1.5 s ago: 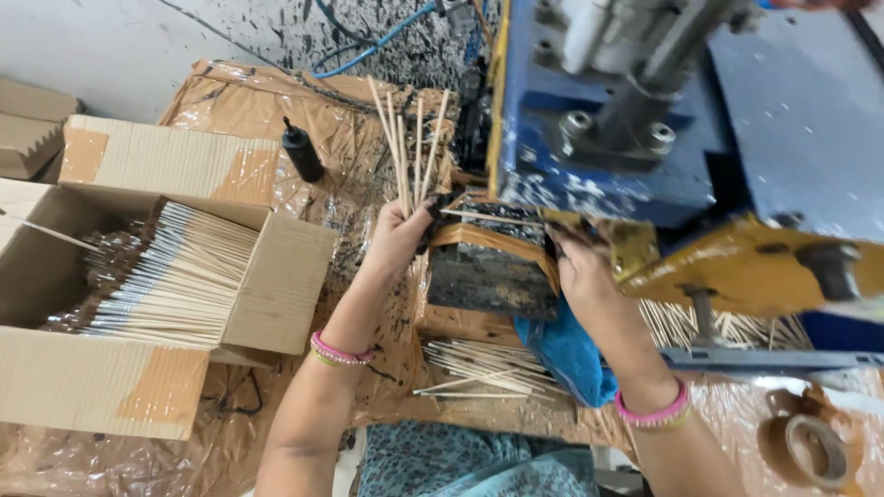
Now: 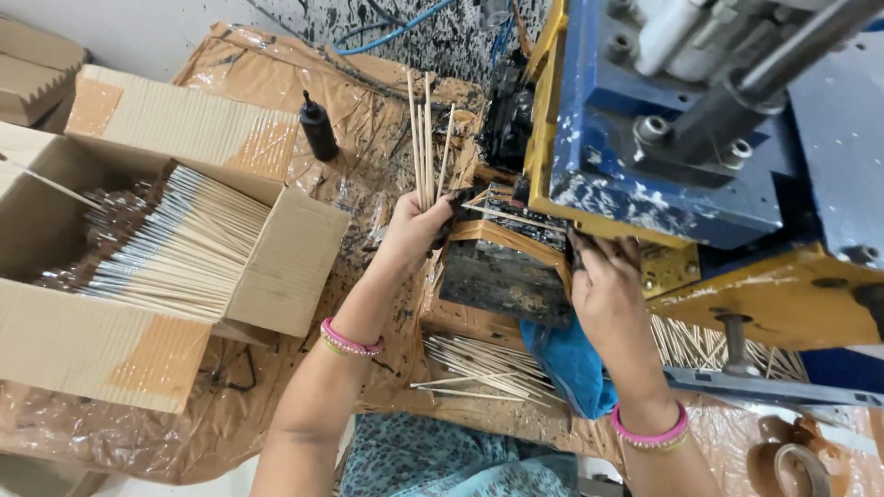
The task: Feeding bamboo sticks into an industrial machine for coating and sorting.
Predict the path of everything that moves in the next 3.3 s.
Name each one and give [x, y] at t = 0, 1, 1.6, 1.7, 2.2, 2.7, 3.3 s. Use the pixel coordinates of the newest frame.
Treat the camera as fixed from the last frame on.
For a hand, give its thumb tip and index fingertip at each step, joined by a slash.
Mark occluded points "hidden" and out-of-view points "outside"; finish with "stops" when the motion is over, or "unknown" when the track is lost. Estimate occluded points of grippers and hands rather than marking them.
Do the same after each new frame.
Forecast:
small bunch of wooden sticks: [430, 149] [459, 213] [430, 144] [422, 147] [490, 354] [407, 141] [399, 206]
thin wooden stick: hidden [513, 277] [509, 216] [512, 214] hidden hidden hidden
thin wooden stick: hidden hidden hidden hidden hidden [498, 215] [517, 240]
left hand: [453, 197]/[458, 208] [426, 262]/[429, 272] [447, 190]/[455, 204] [432, 206]/[444, 213] [422, 353]/[423, 357] [440, 193]/[443, 209] [407, 250]/[419, 246]
right hand: [587, 260]/[575, 231] [588, 300]/[589, 285] [582, 258]/[571, 231] [594, 264]/[583, 241] [620, 376]/[626, 353] [574, 266]/[556, 235] [599, 279]/[587, 258]

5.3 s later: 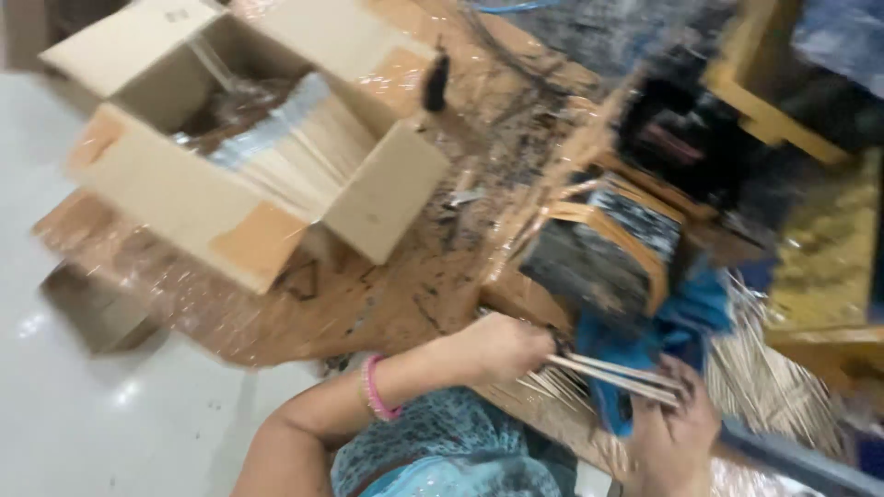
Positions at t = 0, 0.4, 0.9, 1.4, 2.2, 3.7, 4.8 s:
small bunch of wooden sticks: [608, 376] [649, 161] hidden hidden hidden hidden hidden
large bundle of wooden sticks: hidden hidden hidden hidden hidden [423, 44] [576, 248]
thin wooden stick: hidden [680, 257] [643, 197] hidden hidden hidden hidden
thin wooden stick: hidden hidden hidden [581, 320] [676, 249] [646, 410] [645, 339]
left hand: [540, 361]/[535, 353] [619, 214]/[610, 231] [618, 262]/[630, 265] [547, 322]/[554, 318] [624, 198]/[623, 208] [384, 93]/[363, 72] [573, 292]/[590, 278]
right hand: [643, 389]/[666, 362] [741, 342]/[741, 307] [757, 318]/[762, 277] [716, 436]/[762, 408] [724, 334]/[734, 298] [751, 494]/[757, 478] [717, 391]/[720, 377]

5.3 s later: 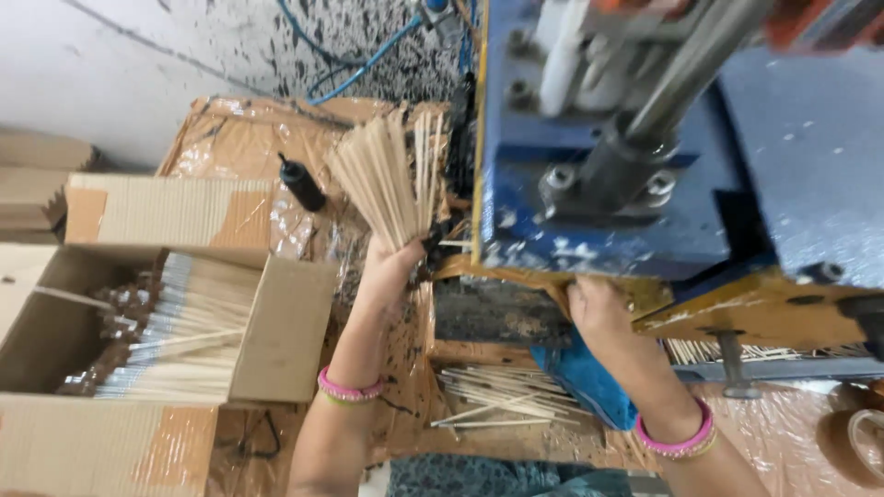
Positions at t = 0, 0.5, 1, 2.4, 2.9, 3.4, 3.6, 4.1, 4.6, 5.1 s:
large bundle of wooden sticks: [391, 186] [340, 262] [408, 300] [471, 380] [382, 178] [355, 190] [322, 262] [402, 290] [382, 172] [339, 227]
thin wooden stick: [463, 244] [573, 261] hidden hidden hidden hidden hidden hidden hidden hidden
thin wooden stick: hidden hidden hidden hidden [483, 238] [475, 229] [575, 248] hidden hidden hidden
thin wooden stick: hidden hidden hidden hidden hidden hidden hidden [510, 336] [482, 232] [552, 257]
left hand: [423, 246]/[426, 223] [382, 311]/[382, 285] [421, 343]/[429, 319] [434, 376]/[445, 375] [411, 235]/[416, 226] [404, 243]/[405, 225] [371, 301]/[374, 283] [421, 333]/[426, 313] [413, 235]/[419, 222] [374, 287]/[381, 272]
right hand: [578, 284]/[574, 268] [651, 320]/[653, 313] [581, 347]/[574, 329] [583, 376]/[578, 348] [557, 271]/[535, 242] [561, 261]/[554, 250] [675, 322]/[674, 309] [583, 348]/[579, 332] [560, 274]/[540, 239] [630, 307]/[625, 288]

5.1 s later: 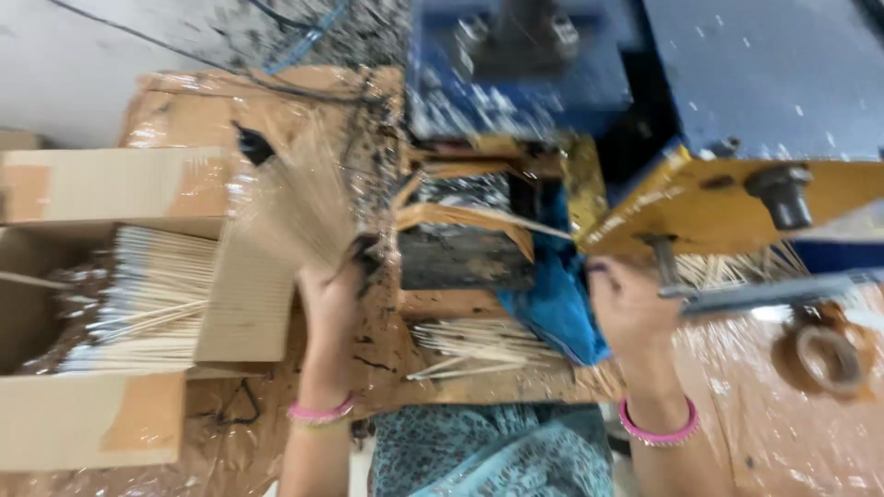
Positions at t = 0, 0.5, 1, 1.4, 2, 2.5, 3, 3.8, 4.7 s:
large bundle of wooden sticks: [307, 207] [399, 273] [337, 145] [324, 168] [452, 309] [341, 143] [344, 204] [340, 169] [286, 229]
thin wooden stick: hidden [492, 303] [447, 200] [449, 200] hidden hidden hidden hidden hidden
thin wooden stick: hidden hidden hidden hidden [506, 324] [450, 198] [466, 216] hidden hidden
left hand: [349, 266]/[354, 250] [401, 315]/[408, 293] [379, 203]/[384, 194] [372, 221]/[372, 205] [415, 339]/[436, 327] [376, 206]/[382, 198] [380, 247]/[384, 240] [368, 225]/[373, 211] [338, 276]/[343, 260]
right hand: [600, 267]/[594, 250] [565, 306]/[560, 285] [524, 232]/[504, 201] [539, 222]/[525, 210] [557, 323]/[555, 299] [523, 223]/[500, 196] [556, 242]/[542, 221] [525, 246]/[506, 227] [626, 274]/[626, 261]

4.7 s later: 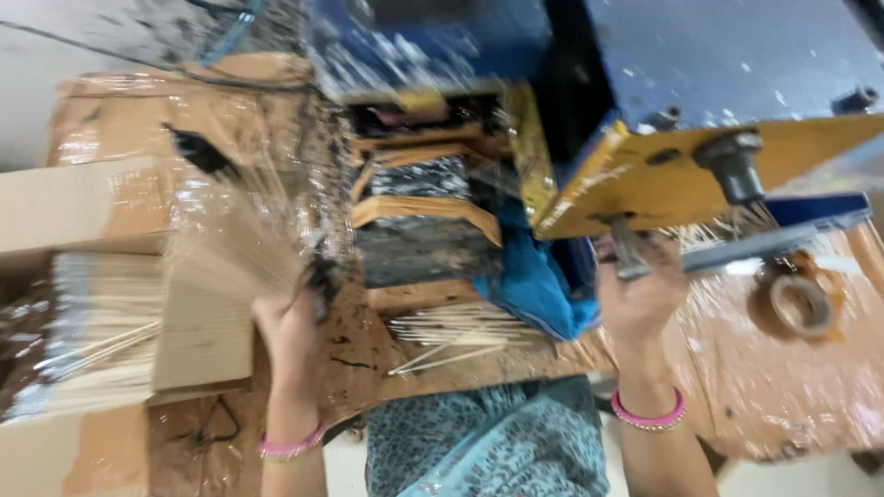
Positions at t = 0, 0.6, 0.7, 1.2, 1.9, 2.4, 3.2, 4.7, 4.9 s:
large bundle of wooden sticks: [246, 246] [276, 178] [267, 150] [283, 143] [415, 305] [298, 138] [243, 270] [290, 338] [326, 360]
thin wooden stick: hidden [420, 234] [408, 201] [378, 195] hidden hidden hidden hidden hidden
left hand: [309, 288]/[311, 270] [330, 242]/[336, 221] [333, 214]/[339, 199] [344, 204]/[340, 184] [387, 341]/[393, 304] [348, 203]/[354, 192] [310, 294]/[311, 283] [329, 359]/[322, 341] [349, 365]/[354, 357]
right hand: [602, 259]/[600, 246] [502, 244]/[490, 227] [493, 220]/[472, 201] [492, 206]/[493, 198] [533, 301]/[528, 268] [496, 210]/[471, 189] [648, 258]/[652, 246] [641, 259]/[641, 240] [555, 306]/[551, 271]

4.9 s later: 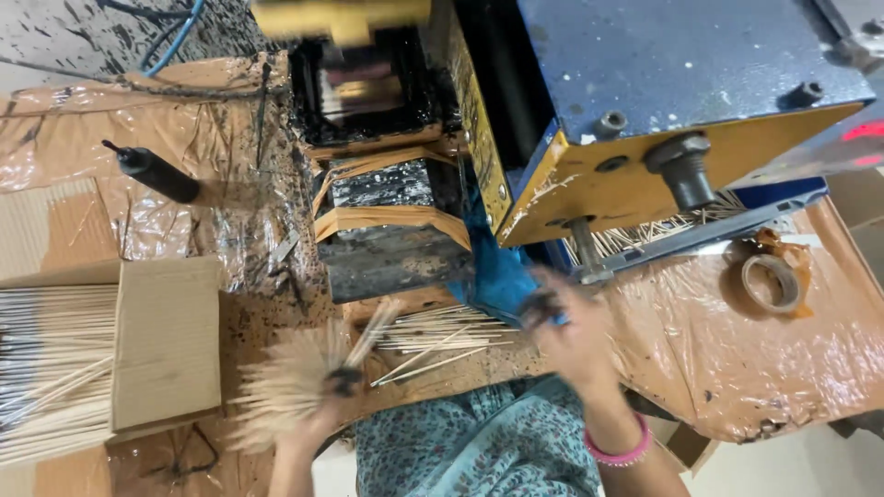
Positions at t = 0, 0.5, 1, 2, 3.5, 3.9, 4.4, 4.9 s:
large bundle of wooden sticks: [304, 380] [232, 156] [252, 162] [217, 172] [215, 176] [255, 132] [201, 246] [340, 266]
thin wooden stick: hidden hidden hidden hidden [378, 243] [357, 201] [471, 190] hidden
left hand: [329, 384]/[334, 374] [298, 210]/[303, 210] [315, 216]/[317, 209] [294, 228]/[292, 208] [294, 234]/[295, 225] [322, 188]/[322, 183] [272, 275]/[280, 265] [345, 323]/[352, 294]
right hand: [535, 318]/[530, 282] [470, 218]/[438, 197] [473, 212]/[461, 196] [465, 232]/[442, 212] [473, 242]/[453, 227] [487, 227]/[470, 201] [574, 254]/[570, 243] [507, 287]/[495, 273]

